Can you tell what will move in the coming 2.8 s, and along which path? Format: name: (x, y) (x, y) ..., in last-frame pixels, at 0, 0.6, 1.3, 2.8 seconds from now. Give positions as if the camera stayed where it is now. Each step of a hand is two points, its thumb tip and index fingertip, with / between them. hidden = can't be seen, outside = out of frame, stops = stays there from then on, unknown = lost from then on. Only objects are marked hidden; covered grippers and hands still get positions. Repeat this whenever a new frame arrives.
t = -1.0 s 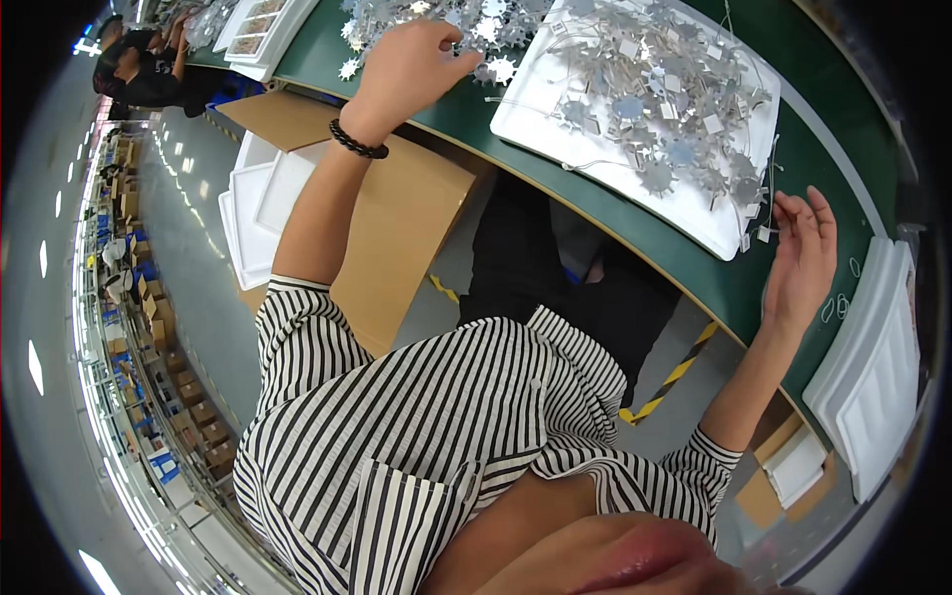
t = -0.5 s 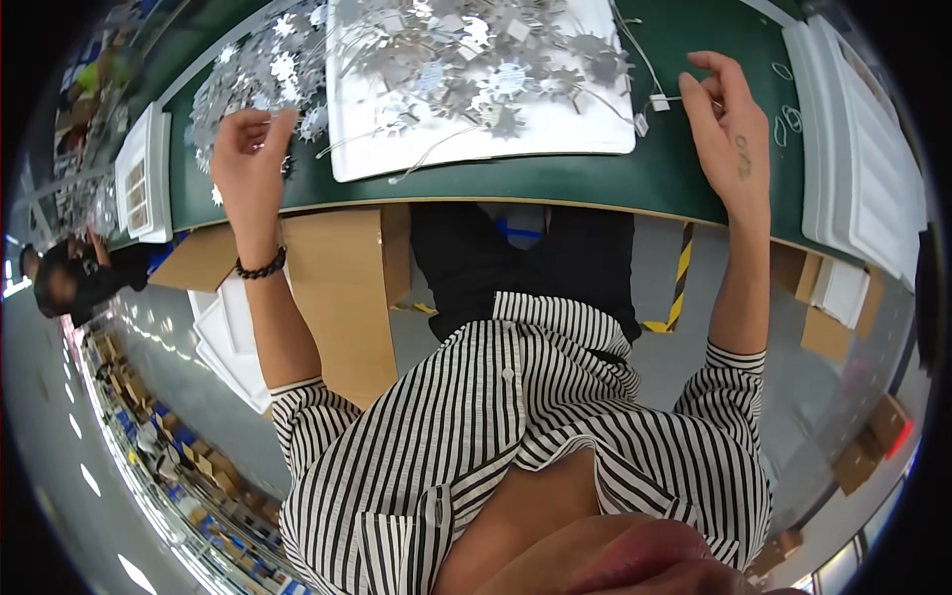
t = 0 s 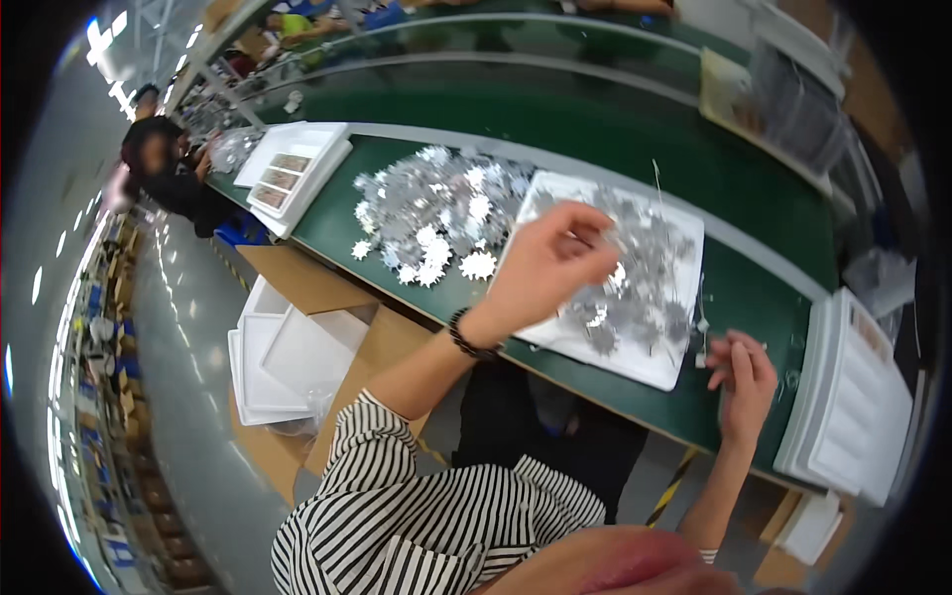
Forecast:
small white connector with wire: (701, 360) (633, 279) (649, 259) hidden
star-shaped silver metal plate: (593, 241) (637, 256) (623, 265) hidden
left hand: (606, 259)/(602, 226) (638, 270)/(638, 238) (621, 274)/(635, 250) (661, 343)/(662, 322)
right hand: (735, 342)/(730, 325) (654, 285)/(649, 285) (651, 274)/(648, 285) (695, 309)/(702, 311)

